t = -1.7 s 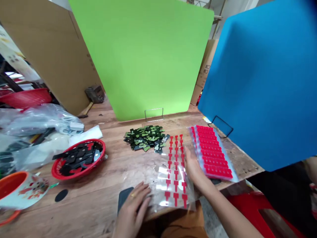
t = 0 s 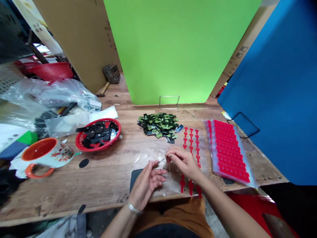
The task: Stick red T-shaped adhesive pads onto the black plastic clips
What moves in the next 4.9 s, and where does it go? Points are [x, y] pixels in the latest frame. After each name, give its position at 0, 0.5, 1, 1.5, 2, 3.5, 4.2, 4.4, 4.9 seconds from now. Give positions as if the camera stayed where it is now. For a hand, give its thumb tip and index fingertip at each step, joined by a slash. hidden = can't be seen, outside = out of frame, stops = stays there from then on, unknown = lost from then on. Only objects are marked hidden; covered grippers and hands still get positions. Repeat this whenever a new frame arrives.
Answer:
black plastic clip: [163, 159] [160, 168] [170, 163] [175, 157] [175, 157] [176, 165] stops
red T-shaped adhesive pad: [184, 172] [184, 172] [184, 172] [184, 172] [189, 162] [180, 164] stops
left hand: [156, 166]/[162, 164] [164, 172]/[161, 169] [175, 168]/[172, 169] [180, 158]/[178, 159] [180, 160]/[178, 159] [182, 171]/[180, 162] [181, 168]/[180, 163] stops
right hand: [171, 156]/[165, 156] [192, 162]/[191, 163] [187, 161]/[187, 162] [187, 163]/[185, 163] [191, 161]/[191, 162] [180, 165]/[182, 163] [185, 163]/[184, 163] stops

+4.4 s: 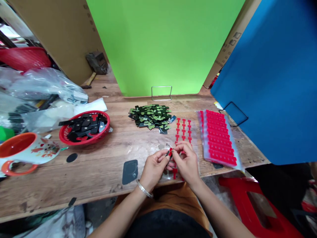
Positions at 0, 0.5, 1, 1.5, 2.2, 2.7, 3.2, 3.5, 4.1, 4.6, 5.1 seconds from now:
black plastic clip: [169, 153] [169, 153] [171, 158] [168, 161] [91, 120] stops
red T-shaped adhesive pad: [171, 152] [171, 151] [173, 157] [170, 159] [123, 135] [92, 120] stops
black plastic clip: hidden hidden hidden [162, 132] [162, 132] [162, 131] [160, 149] [159, 164] [165, 156] stops
left hand: [173, 156]/[172, 153] [173, 156]/[174, 151] [174, 159]/[177, 156] [175, 163]/[175, 161] [92, 123]/[90, 119] [145, 159]/[149, 156] [148, 151]/[155, 152] [160, 160]/[159, 154] [168, 159]/[167, 155] [169, 157]/[168, 154] [171, 165]/[169, 154]
right hand: [176, 151]/[175, 152] [176, 151]/[176, 150] [176, 153]/[175, 157] [171, 155]/[173, 160] [168, 156]/[168, 161] [163, 132]/[164, 130] [157, 156]/[151, 153] [179, 158]/[177, 157] [177, 160]/[176, 160] [181, 160]/[180, 162] [172, 158]/[174, 156]

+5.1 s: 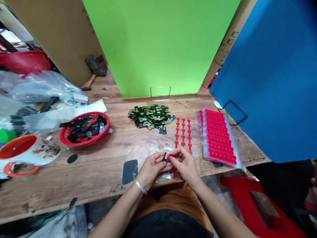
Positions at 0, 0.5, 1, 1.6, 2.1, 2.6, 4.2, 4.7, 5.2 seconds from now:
black plastic clip: [165, 157] [164, 158] [165, 158] [166, 158] [166, 156] [168, 156] [100, 123] hidden hidden
red T-shaped adhesive pad: [169, 157] [169, 156] [169, 156] [170, 156] [168, 156] [169, 155] [103, 122] hidden hidden
black plastic clip: hidden hidden hidden hidden hidden hidden [158, 130] [162, 126] [154, 134]
left hand: [170, 164]/[168, 154] [170, 163]/[168, 154] [171, 164]/[169, 155] [172, 164]/[171, 155] [170, 159]/[170, 155] [172, 159]/[172, 154] [107, 127]/[105, 123] [141, 156]/[144, 152] [141, 151]/[149, 152]
right hand: [171, 157]/[173, 155] [169, 157]/[171, 155] [170, 156]/[172, 155] [170, 157]/[172, 155] [170, 157]/[171, 156] [175, 153]/[173, 154] [170, 150]/[170, 156] [164, 126]/[161, 125] [161, 136]/[155, 135]

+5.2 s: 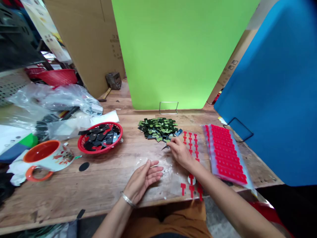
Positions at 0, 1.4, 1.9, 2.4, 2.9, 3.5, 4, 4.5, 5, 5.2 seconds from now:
black plastic clip: [166, 147] [185, 164] [186, 164] [186, 162] [188, 164] [186, 167] stops
red T-shaped adhesive pad: hidden [196, 163] [196, 163] [197, 165] [200, 165] [192, 167] stops
left hand: [154, 162]/[160, 164] [187, 165]/[186, 161] [187, 164]/[186, 161] [188, 163]/[186, 161] [191, 171]/[188, 162] [191, 176]/[187, 163] [192, 176]/[189, 164] [191, 171]/[188, 164] stops
right hand: [171, 149]/[166, 147] [194, 167]/[192, 167] [194, 167]/[192, 167] [199, 167]/[197, 167] [195, 167]/[197, 166] [188, 169]/[190, 168] [188, 169]/[190, 168] [189, 170]/[189, 169] [192, 166]/[190, 167] [192, 166]/[191, 167]

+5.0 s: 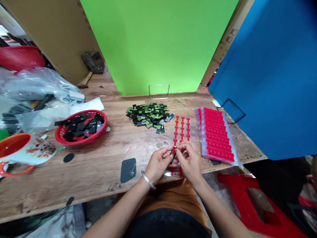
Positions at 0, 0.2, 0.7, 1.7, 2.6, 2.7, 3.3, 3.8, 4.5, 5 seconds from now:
black plastic clip: [173, 153] [173, 153] [173, 156] [78, 119] hidden hidden hidden hidden hidden hidden
black plastic clip: hidden hidden [159, 131] [157, 131] [155, 152] [161, 153] [172, 155] stops
red T-shaped adhesive pad: hidden hidden hidden hidden hidden [181, 160] [181, 160] [181, 160] [181, 160] [187, 152]
left hand: [177, 155]/[177, 148] [177, 155]/[177, 148] [177, 158]/[178, 152] [87, 121]/[81, 114] [157, 153]/[158, 152] [161, 155]/[161, 157] [176, 154]/[172, 156] [174, 154]/[171, 155] stops
right hand: [179, 150]/[178, 151] [179, 150]/[178, 150] [176, 151]/[177, 147] [161, 133]/[160, 133] [164, 149]/[162, 148] [173, 148]/[171, 147] [184, 158]/[182, 158] [185, 158]/[184, 159] [184, 158]/[182, 159] [189, 152]/[189, 153]

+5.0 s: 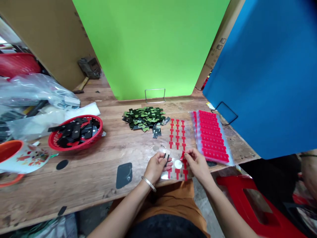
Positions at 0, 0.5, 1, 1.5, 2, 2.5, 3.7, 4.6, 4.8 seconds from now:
red T-shaped adhesive pad: [183, 155] [171, 156] [170, 157] [170, 158] [168, 158] [169, 156] [171, 160] hidden hidden
left hand: [169, 158]/[167, 158] [171, 164]/[169, 155] [171, 163]/[171, 155] [171, 163]/[171, 155] [170, 160]/[170, 155] [172, 161]/[172, 156] [172, 163]/[174, 160] unknown
right hand: [184, 154]/[185, 155] [170, 158]/[173, 156] [169, 159]/[171, 157] [170, 160]/[170, 158] [172, 161]/[168, 159] [175, 155]/[172, 156] [172, 155]/[173, 161] [161, 151]/[160, 153] [156, 142]/[156, 138]

